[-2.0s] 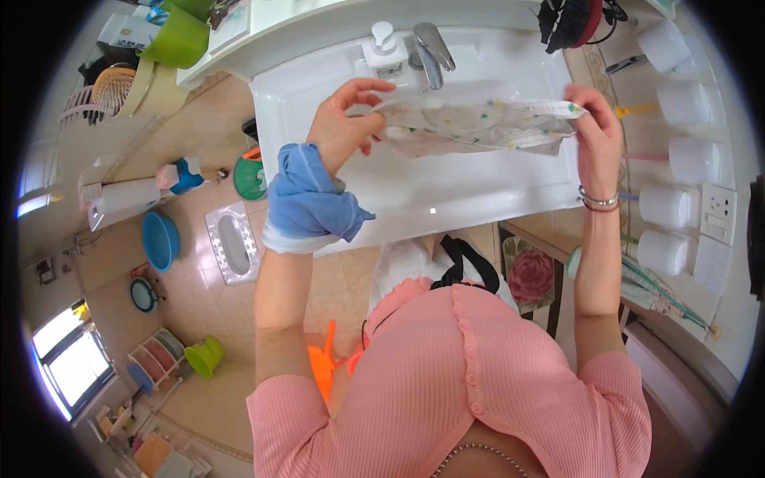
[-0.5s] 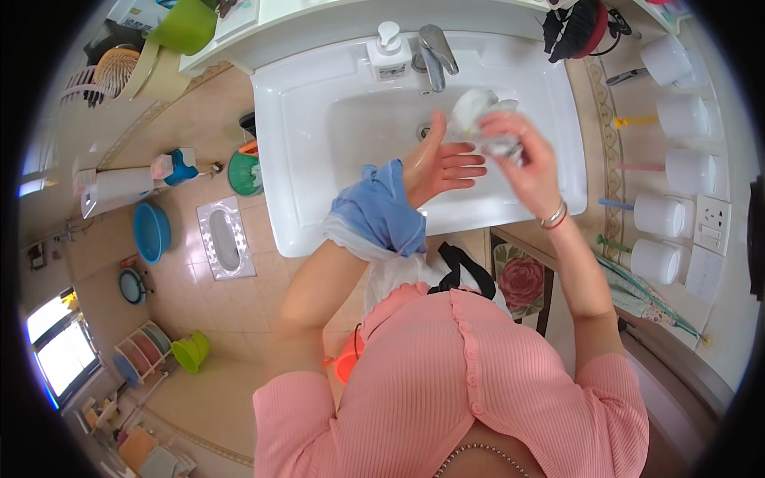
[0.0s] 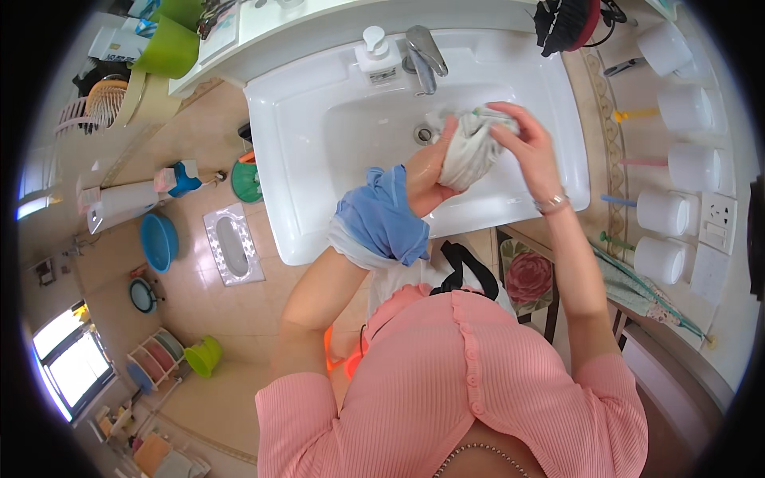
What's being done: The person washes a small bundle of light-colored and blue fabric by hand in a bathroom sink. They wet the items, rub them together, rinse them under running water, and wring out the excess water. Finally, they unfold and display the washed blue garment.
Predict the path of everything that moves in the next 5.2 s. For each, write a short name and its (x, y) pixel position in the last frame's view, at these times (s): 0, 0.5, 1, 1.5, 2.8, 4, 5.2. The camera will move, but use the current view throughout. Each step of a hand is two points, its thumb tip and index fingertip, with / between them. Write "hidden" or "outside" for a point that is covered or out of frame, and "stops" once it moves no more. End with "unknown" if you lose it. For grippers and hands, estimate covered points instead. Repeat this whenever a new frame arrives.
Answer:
white patterned garment: (473, 147) (454, 134) (473, 145) (445, 134) (429, 122) hidden (601, 353)
blue boxer shorts: (380, 220) (381, 216) (388, 222) (345, 182) (352, 154) (465, 179) (631, 389)
left hand: (455, 124)/(477, 140) (476, 151)/(470, 154) (469, 126)/(504, 154) (467, 155)/(453, 160) (431, 122)/(422, 112) (433, 136)/(446, 127) (605, 358)/(612, 345)
right hand: (494, 136)/(489, 112) (452, 121)/(440, 106) (462, 127)/(468, 100) (459, 127)/(447, 118) (422, 146)/(445, 142) (541, 164)/(520, 153) (649, 397)/(650, 379)

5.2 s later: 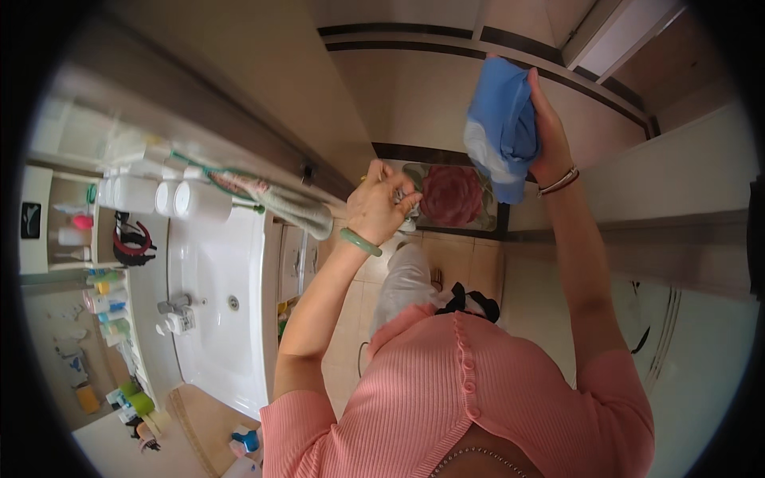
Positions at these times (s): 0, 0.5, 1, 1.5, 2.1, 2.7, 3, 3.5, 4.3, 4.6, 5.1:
white patterned garment: (406, 206) (442, 79) outside outside outside (168, 26) (151, 35) (150, 27) (154, 8) outside outside
blue boxer shorts: (502, 128) (490, 37) outside outside outside (189, 4) (169, 14) (167, 11) outside outside outside
left hand: (421, 196)/(405, 178) (435, 35)/(441, 43) outside outside outside (169, 21)/(168, 20) (152, 29)/(153, 28) (151, 21)/(152, 19) (158, 1)/(158, 1) outside outside
right hand: (533, 73)/(492, 76) (537, 15)/(512, 19) outside outside outside outside outside outside outside outside outside

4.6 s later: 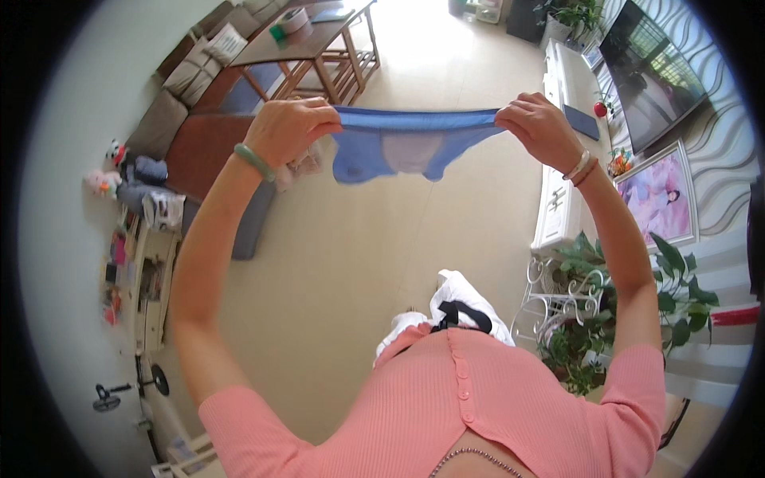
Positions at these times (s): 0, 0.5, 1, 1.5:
white patterned garment: (299, 165) (358, 30) outside outside
blue boxer shorts: (412, 142) (430, 29) outside outside
left hand: (334, 127)/(333, 120) (381, 15)/(380, 13) outside outside
right hand: (502, 124)/(503, 123) (486, 19)/(490, 21) outside outside

